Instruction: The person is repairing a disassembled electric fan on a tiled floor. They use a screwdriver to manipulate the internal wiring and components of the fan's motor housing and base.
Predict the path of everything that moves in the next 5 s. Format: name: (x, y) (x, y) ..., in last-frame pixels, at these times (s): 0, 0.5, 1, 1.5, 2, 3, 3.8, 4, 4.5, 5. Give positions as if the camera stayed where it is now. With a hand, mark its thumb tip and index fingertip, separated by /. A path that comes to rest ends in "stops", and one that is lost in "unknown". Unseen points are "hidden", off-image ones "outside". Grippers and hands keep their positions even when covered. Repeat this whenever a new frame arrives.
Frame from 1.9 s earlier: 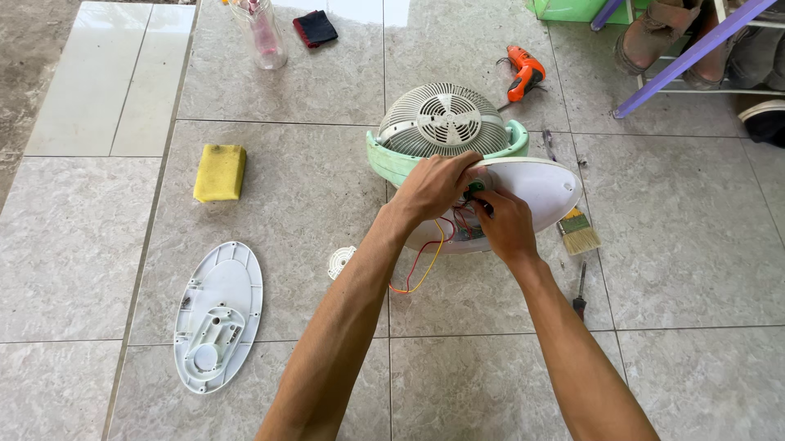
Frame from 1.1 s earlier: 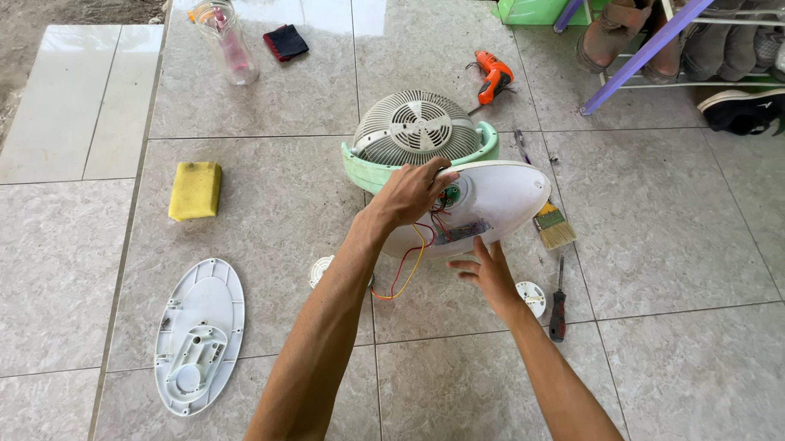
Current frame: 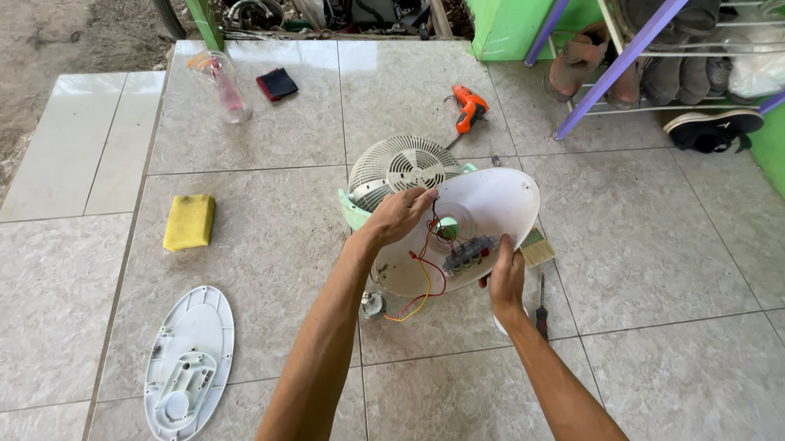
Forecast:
green and white electric fan with oval base: (435, 184) (426, 201) (416, 199) (422, 199) (422, 208) stops
small wired motor with white gear disc: (372, 304) (372, 304) (372, 304) (372, 304) (372, 304) (372, 304) (372, 304) (372, 304) (372, 304) (355, 305)
white plastic motor bracket: (185, 390) (185, 390) (185, 390) (185, 390) (185, 390) (185, 390) (185, 390) (185, 374) (248, 351) (338, 340)
left hand: (435, 192)/(431, 199) (445, 238)/(441, 223) (450, 251)/(460, 232) (458, 276)/(453, 238) (449, 327)/(432, 272) (313, 353)/(305, 330) (195, 412)/(153, 378) (191, 408)/(155, 376) (245, 388)/(219, 350) (326, 374)/(316, 331)
right hand: (506, 235)/(484, 251) (495, 254)/(481, 272) (498, 258)/(482, 267) (498, 275)/(498, 274) (465, 286)/(469, 289) (331, 337)/(327, 330) (233, 373)/(224, 361) (242, 371)/(233, 359) (303, 342)/(296, 333) (370, 331)/(369, 299)

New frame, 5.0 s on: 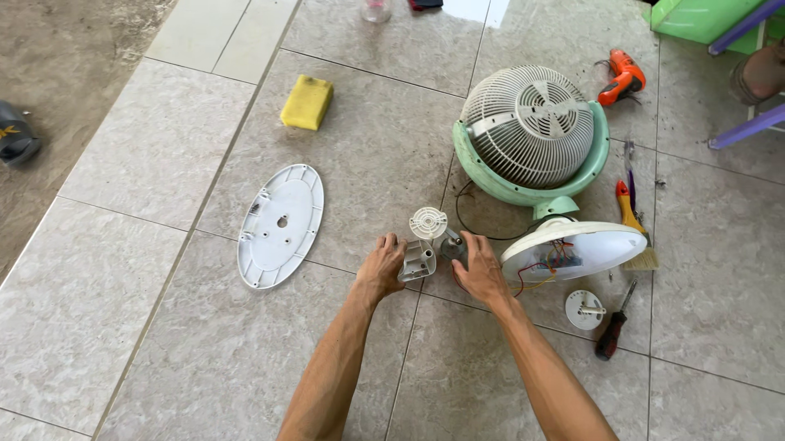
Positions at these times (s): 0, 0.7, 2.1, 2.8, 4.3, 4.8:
small wired motor with white gear disc: (442, 235) (452, 225) (458, 217) (470, 218) stops
white plastic motor bracket: (417, 260) (420, 234) (432, 223) (438, 202) (431, 201) (443, 201)
left hand: (399, 284)/(403, 242) (422, 259)/(402, 219) (433, 257)/(422, 219) (450, 211)/(449, 208) (440, 212)/(446, 206) (443, 221)/(445, 204)
right hand: (455, 261)/(465, 231) (459, 237)/(471, 234) (465, 229)/(472, 233) (475, 229)/(487, 230) (478, 222)/(484, 228) (479, 223)/(486, 229)

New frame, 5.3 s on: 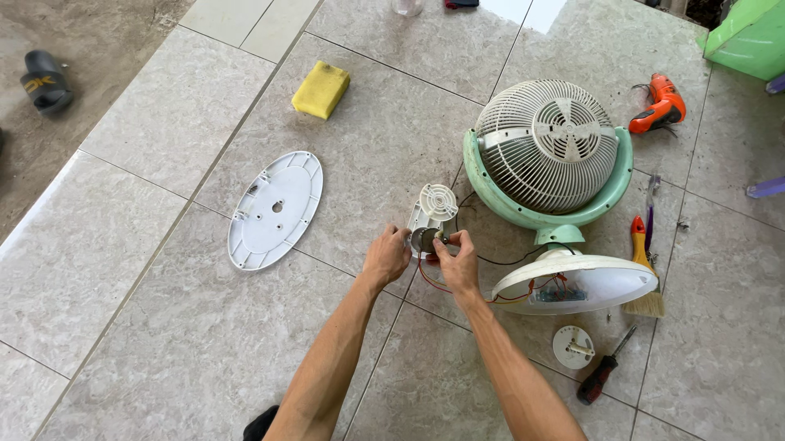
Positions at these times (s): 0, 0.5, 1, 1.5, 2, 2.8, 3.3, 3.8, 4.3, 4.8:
small wired motor with white gear disc: (430, 227) (415, 229) (414, 228) (418, 226) (424, 224) (425, 230) (396, 260) (412, 262) (420, 257) (423, 255)
white plastic motor bracket: (426, 225) (431, 226) (433, 227) (432, 228) (428, 237) (424, 246) (433, 229) stops
left hand: (407, 247)/(408, 234) (404, 242)/(409, 239) (404, 247)/(411, 239) (406, 245)/(413, 235) (423, 255)/(417, 234) (404, 226)/(418, 229) (416, 256)/(417, 246) (410, 251)/(411, 249) (415, 253)/(413, 257) (421, 250)/(417, 259)
right hand: (436, 240)/(443, 244) (428, 244)/(437, 247) (428, 244)/(439, 245) (433, 242)/(443, 242) (435, 243)/(443, 230) (444, 236)/(448, 230) (424, 254)/(417, 244) (436, 261)/(441, 246) (445, 260)/(440, 254) (446, 272)/(443, 269)

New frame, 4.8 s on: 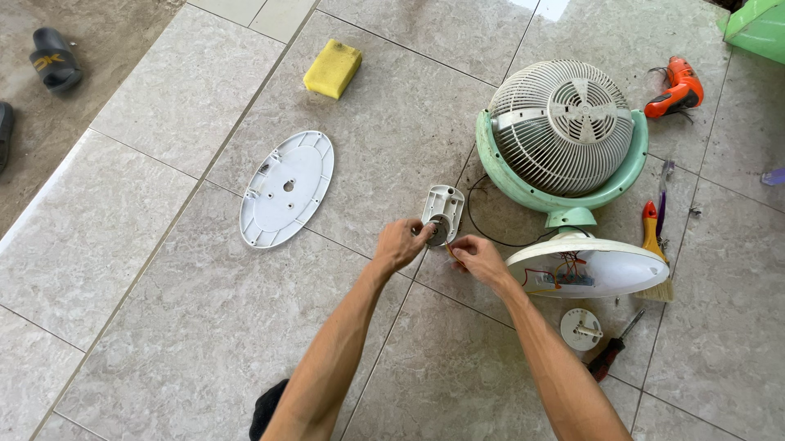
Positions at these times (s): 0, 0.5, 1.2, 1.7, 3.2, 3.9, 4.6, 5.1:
small wired motor with white gear disc: (435, 232) (446, 227) (438, 216) (435, 216) stops
left hand: (431, 229)/(426, 238) (441, 223)/(428, 226) (418, 233)/(418, 223) (421, 238)/(420, 227) (425, 241)/(411, 219) (458, 238)/(468, 216) (640, 317)/(644, 312) (614, 359)/(615, 358)
right hand: (455, 251)/(452, 249) (435, 243)/(444, 219) (446, 221)/(453, 219) (444, 222)/(453, 218) (461, 231)/(470, 220) (481, 227)/(485, 224) (649, 322)/(640, 318) (649, 372)/(660, 371)

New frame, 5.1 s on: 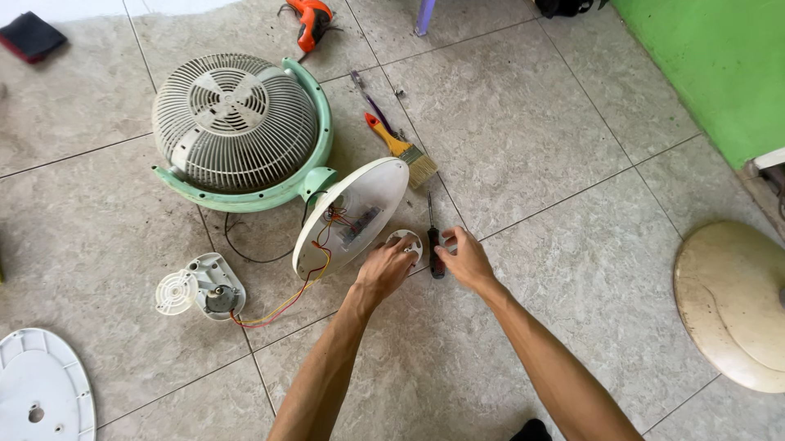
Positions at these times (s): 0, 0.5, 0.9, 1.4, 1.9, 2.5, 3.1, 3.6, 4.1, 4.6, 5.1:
screwdriver with red and black handle: (434, 241) (436, 238) (437, 245) (373, 235) (278, 265) (229, 299) (227, 295) (232, 295) (229, 306) (231, 305) (214, 311)
left hand: (409, 265)/(409, 264) (399, 259)/(407, 253) (404, 264)/(407, 255) (339, 256)/(338, 249) (230, 307)/(223, 298) (150, 345)/(146, 339) (152, 336)/(147, 329) (181, 337)/(174, 331) stops
right hand: (437, 248)/(446, 237) (432, 242)/(441, 230) (432, 247)/(431, 250) (348, 246)/(352, 250) (238, 291)/(247, 298) (186, 331)/(188, 324) (189, 322)/(198, 312) (188, 321)/(201, 318) (182, 331)/(191, 326) (185, 328)/(193, 322) (178, 334)/(188, 326)

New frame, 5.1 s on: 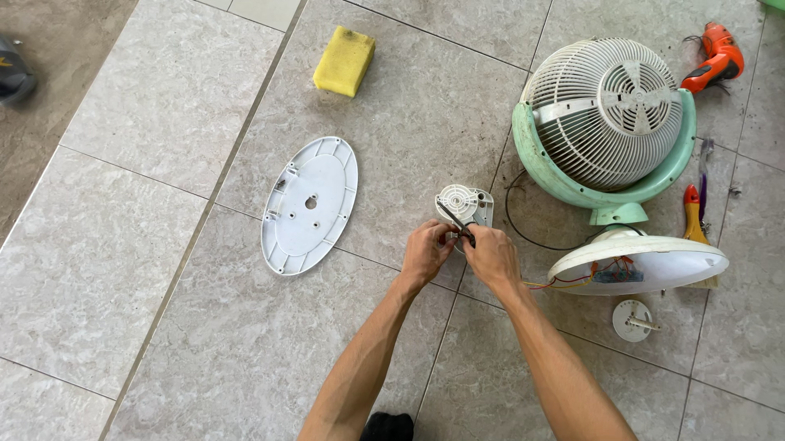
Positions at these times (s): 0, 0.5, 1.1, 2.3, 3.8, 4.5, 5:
white plastic motor bracket: (480, 211) (480, 210) (479, 205) (476, 217) (477, 199) (475, 192) hidden
screwdriver with red and black handle: (466, 234) (466, 230) (466, 228) (491, 241) (498, 242) (459, 229) (453, 234)
right hand: (463, 238)/(470, 237) (463, 238)/(464, 232) (462, 240)/(469, 233) (509, 250)/(498, 242) (475, 246)/(475, 229) (472, 243)/(470, 216) (467, 241)/(464, 215)

